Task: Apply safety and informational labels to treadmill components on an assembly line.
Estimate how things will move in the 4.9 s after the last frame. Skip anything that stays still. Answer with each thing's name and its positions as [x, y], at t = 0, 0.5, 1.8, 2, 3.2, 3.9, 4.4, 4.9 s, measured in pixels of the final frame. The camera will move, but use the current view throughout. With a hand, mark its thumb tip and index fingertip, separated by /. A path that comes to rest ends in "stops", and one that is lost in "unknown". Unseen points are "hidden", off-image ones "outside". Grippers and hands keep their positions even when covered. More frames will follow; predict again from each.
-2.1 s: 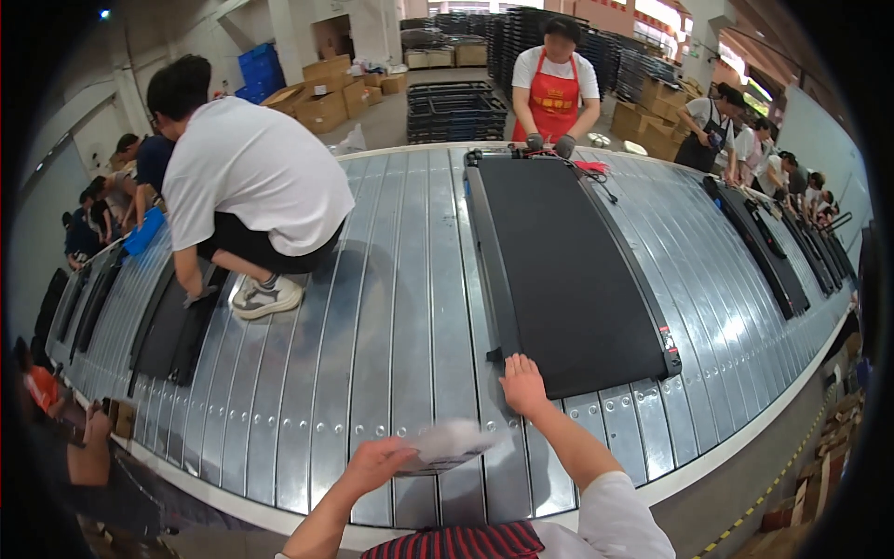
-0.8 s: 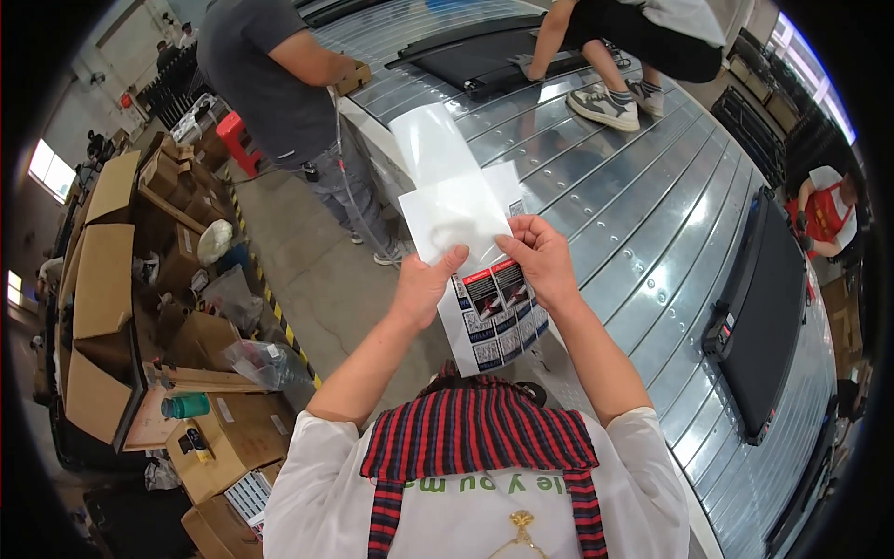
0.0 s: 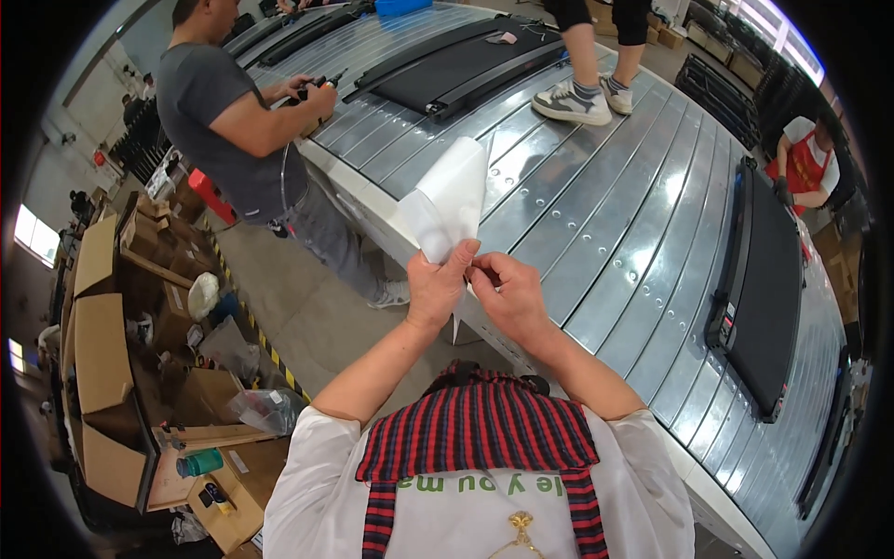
white label backing sheets: [450, 217] [502, 183] [480, 231] [497, 232] [568, 232] [548, 248] [537, 262] [515, 303]
red and black warning sticker: [469, 274] [521, 250] [481, 264] [474, 267] [627, 199] [592, 173] [564, 181] [521, 237]
QR code sticker: hidden hidden hidden [536, 229] [612, 220] hidden hidden hidden
left hand: [474, 241]/[467, 240] [528, 216]/[522, 218] [470, 254]/[470, 248] [493, 246]/[495, 244] [543, 245]/[541, 237] [516, 281]/[515, 267] [508, 297]/[509, 286] [496, 328]/[495, 322]
right hand: [472, 273]/[475, 265] [530, 247]/[526, 245] [494, 281]/[496, 278] [500, 279]/[498, 270] [606, 226]/[609, 203] [596, 223]/[603, 186] [583, 230]/[578, 189] [549, 282]/[534, 240]

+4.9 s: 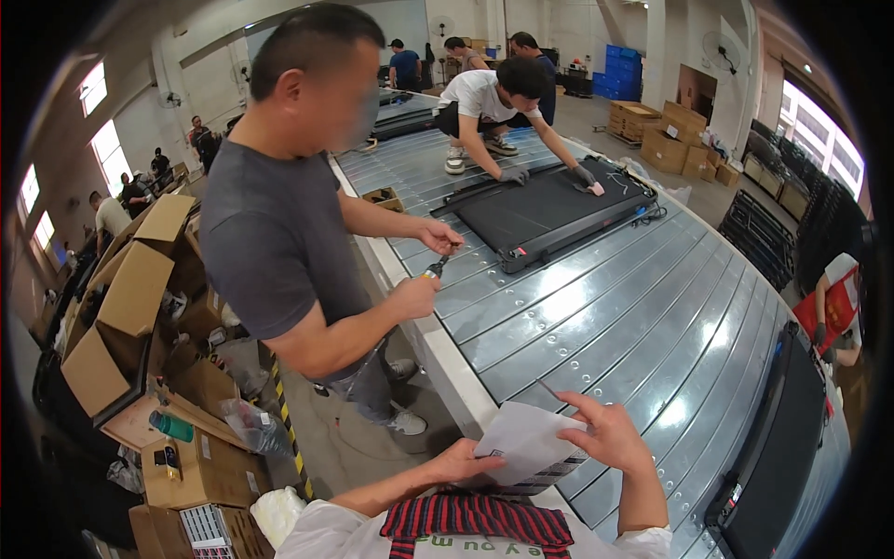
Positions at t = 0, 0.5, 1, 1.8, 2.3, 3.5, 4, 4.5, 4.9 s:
white label backing sheets: [528, 447] [464, 516] [499, 545] [637, 541] [586, 535] [588, 528] [579, 527] [570, 525] [585, 517]
red and black warning sticker: [552, 391] [469, 485] [497, 513] [680, 503] [679, 494] [645, 486] [632, 484] [610, 493] [606, 470]
left hand: [503, 463]/[505, 457] [450, 521]/[455, 507] [482, 543]/[491, 530] [599, 538]/[608, 526] [565, 547]/[588, 537] [563, 539]/[577, 522] unknown
right hand: [564, 438]/[563, 398] [481, 526]/[476, 487] [520, 552]/[512, 524] [675, 536]/[685, 507] [673, 530]/[683, 505] [645, 503]/[650, 494] [635, 499]/[639, 491] [614, 503]/[618, 497] [612, 483]/[615, 477]

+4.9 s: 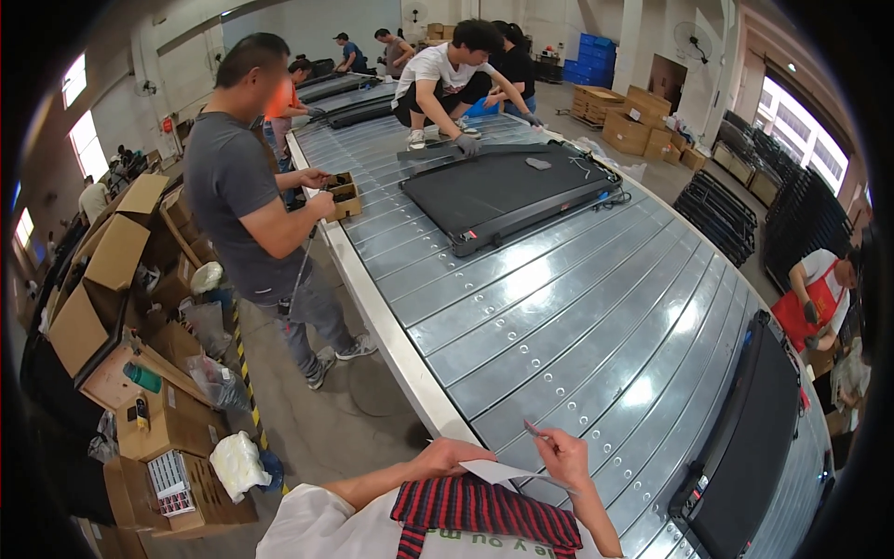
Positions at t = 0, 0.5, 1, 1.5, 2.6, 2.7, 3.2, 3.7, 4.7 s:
white label backing sheets: [506, 474] [534, 455] [528, 459] [525, 466] [338, 420] [322, 412] [327, 375] [383, 348] [386, 269]
red and black warning sticker: [531, 428] hidden hidden hidden [358, 346] [352, 346] [399, 333] [453, 310] [420, 250]
left hand: [474, 468]/[494, 458] [486, 451]/[500, 440] [475, 452]/[493, 441] [473, 456]/[491, 447] [308, 418]/[317, 406] [296, 411]/[304, 398] [308, 366]/[318, 357] [360, 333]/[374, 324] [377, 257]/[386, 251]
right hand: [538, 442]/[541, 436] [537, 411]/[541, 405] [523, 412]/[525, 407] [512, 411]/[514, 405] [367, 357]/[370, 352] [361, 352]/[364, 349] [405, 339]/[407, 340] [459, 314]/[461, 315] [424, 255]/[426, 255]

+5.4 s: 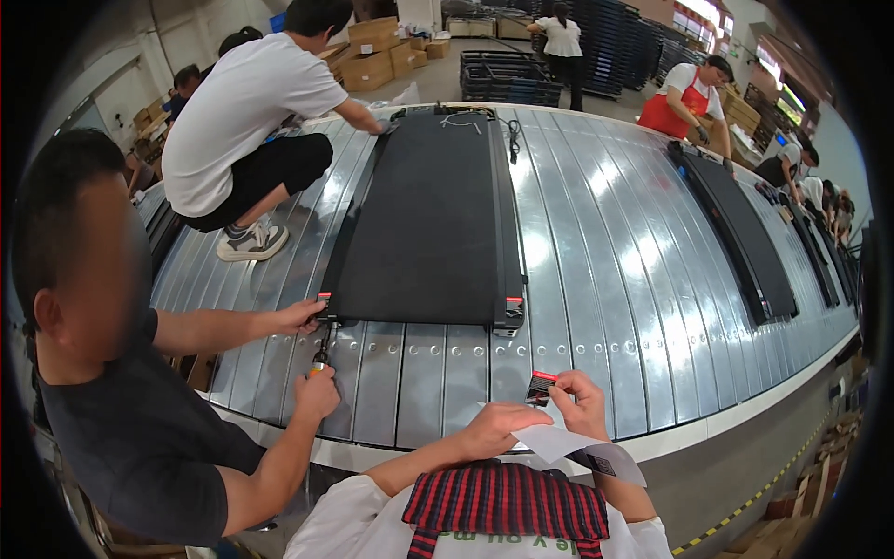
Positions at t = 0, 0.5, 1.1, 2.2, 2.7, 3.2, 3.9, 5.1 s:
white label backing sheets: [576, 450] [521, 379] [497, 334] [493, 337] [493, 336] [495, 333] [493, 332] [424, 426]
red and black warning sticker: [541, 389] [544, 281] [514, 269] [514, 268] [514, 267] [514, 261] [502, 269] [497, 282]
left hand: [530, 432]/[548, 421] [484, 376]/[501, 369] [490, 318]/[493, 317] [489, 319]/[493, 318] [489, 320]/[494, 317] [496, 320]/[496, 314] [506, 319]/[508, 321] [392, 428]/[397, 418]
right hand: [553, 391]/[555, 389] [548, 287]/[547, 291] [519, 282]/[521, 286] [520, 284]/[520, 287] [520, 283]/[520, 288] [521, 284]/[522, 290] [516, 287]/[533, 286] [460, 400]/[462, 402]

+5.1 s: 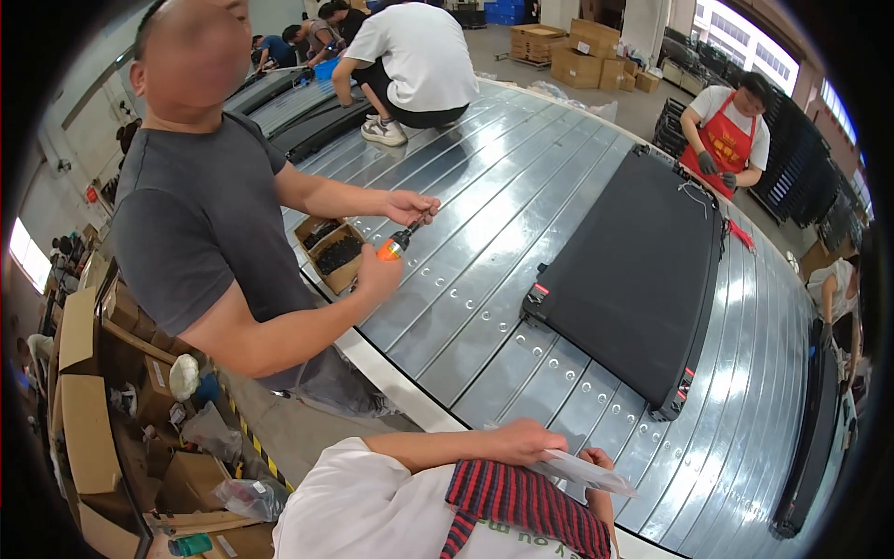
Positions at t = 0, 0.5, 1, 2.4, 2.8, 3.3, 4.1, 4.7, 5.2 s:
white label backing sheets: [580, 471] [564, 491] [586, 497] [582, 510] [569, 463] [613, 379] [598, 400] [563, 422] [559, 415]
QR code sticker: hidden hidden hidden hidden hidden [665, 369] [652, 394] hidden hidden
left hand: [551, 457]/[560, 451] [532, 473]/[549, 469] [561, 489]/[574, 487] [553, 489]/[564, 493] [548, 454]/[551, 447] [587, 378]/[585, 362] [565, 412]/[571, 368] [536, 451]/[564, 403] [537, 439]/[564, 396]
right hand: [584, 450]/[583, 452] [570, 467]/[568, 471] [569, 476]/[568, 477] [593, 473]/[584, 489] [580, 465]/[572, 479] [646, 432]/[642, 428] [653, 396]/[649, 382] [598, 419]/[599, 400] [589, 415]/[594, 402]

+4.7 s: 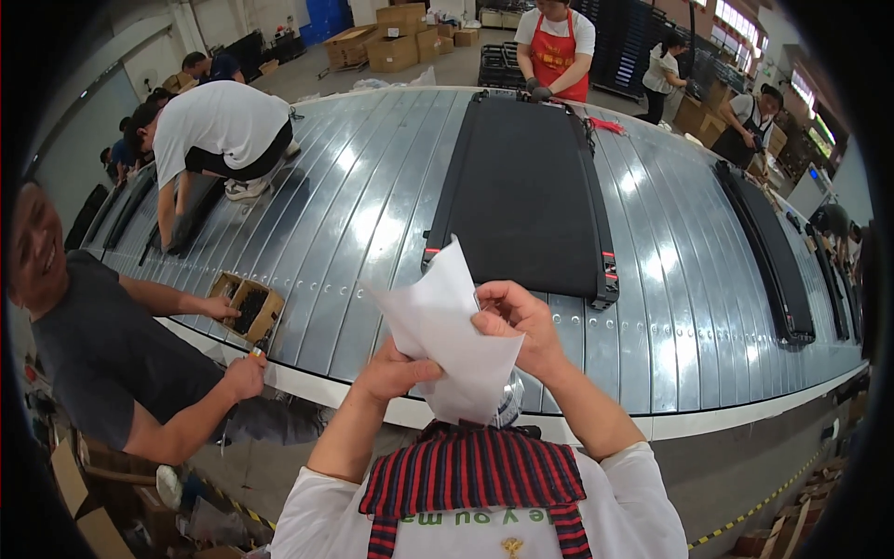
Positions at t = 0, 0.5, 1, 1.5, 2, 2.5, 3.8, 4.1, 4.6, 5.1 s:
white label backing sheets: [450, 335] [449, 334] [444, 340] [419, 349] [347, 292] [381, 276] [393, 297] [397, 293] stops
QR code sticker: hidden hidden hidden hidden [395, 282] [363, 288] [446, 255] stops
left hand: [438, 371]/[447, 320] [436, 362]/[448, 316] [429, 388]/[450, 329] [405, 396]/[417, 325] [320, 311]/[338, 281] [379, 270]/[391, 275] [397, 289]/[399, 289] [404, 285]/[406, 285] stops
right hand: [478, 315]/[474, 300] [477, 319]/[477, 308] [492, 334]/[489, 327] [470, 343]/[463, 332] [405, 275]/[402, 274] [366, 294]/[368, 282] [452, 252]/[454, 257] stops

